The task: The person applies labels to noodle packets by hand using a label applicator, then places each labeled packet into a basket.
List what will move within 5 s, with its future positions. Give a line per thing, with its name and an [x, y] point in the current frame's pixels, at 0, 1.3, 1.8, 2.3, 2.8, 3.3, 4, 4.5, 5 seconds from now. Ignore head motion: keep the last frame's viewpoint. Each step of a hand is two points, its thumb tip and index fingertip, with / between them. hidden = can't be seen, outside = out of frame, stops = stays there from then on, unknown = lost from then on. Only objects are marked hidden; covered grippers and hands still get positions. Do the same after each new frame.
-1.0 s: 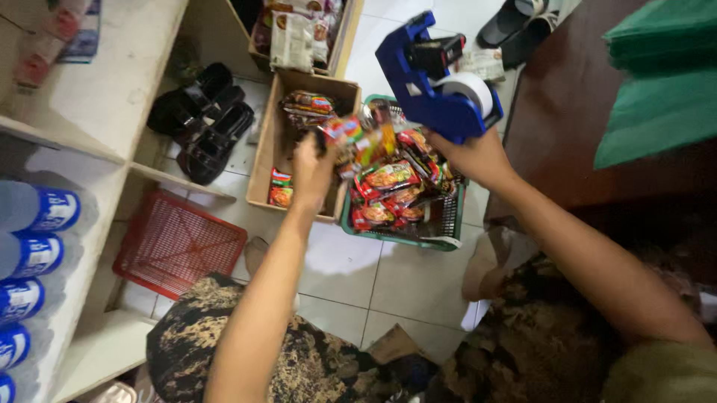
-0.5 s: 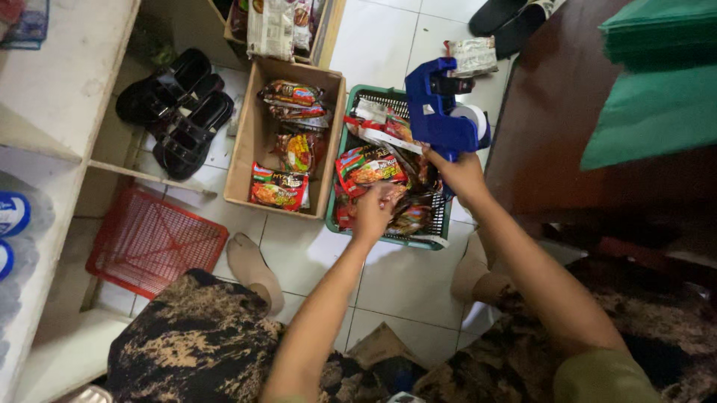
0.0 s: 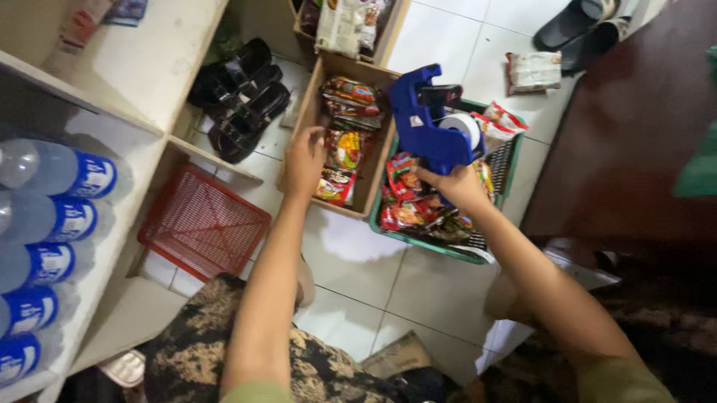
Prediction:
blue label gun: [431, 123] [421, 150] [423, 172] [487, 149] [513, 148] [449, 170] [450, 169] [429, 177] [425, 181]
red and black noodle packet: [333, 185] [298, 146] [304, 189] [381, 219] [396, 186] [325, 141] [322, 145] [338, 138] [352, 137]
left hand: [320, 142]/[321, 132] [308, 124]/[281, 120] [301, 147]/[285, 153] [409, 213]/[381, 187] [375, 198]/[366, 151] [302, 123]/[303, 119] [291, 105]/[290, 94] [310, 100]/[313, 103] [333, 109]/[340, 110]
right hand: [415, 170]/[424, 159] [396, 192]/[399, 188] [400, 214]/[401, 208] [440, 193]/[443, 175] [455, 184]/[459, 177] [418, 206]/[428, 205] [414, 220]/[412, 211] [405, 223]/[410, 215] [406, 223]/[411, 218]

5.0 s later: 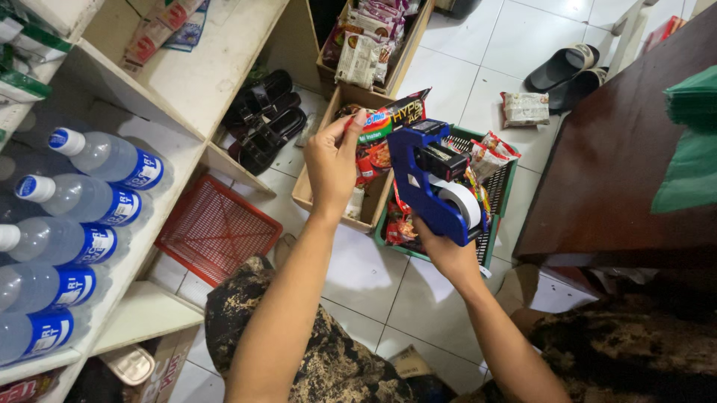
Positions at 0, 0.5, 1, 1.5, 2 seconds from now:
blue label gun: [431, 182] [423, 188] [489, 157] [493, 113] [493, 141]
red and black noodle packet: [383, 132] [370, 117] [377, 122] [409, 146] [433, 189]
left hand: [363, 115]/[366, 119] [335, 101]/[336, 99] [335, 103]/[338, 104] [376, 126]/[380, 128] [401, 190]/[395, 176]
right hand: [415, 218]/[419, 215] [415, 225]/[425, 207] [457, 192]/[466, 186] [449, 162]/[458, 153] [476, 176]/[485, 174]

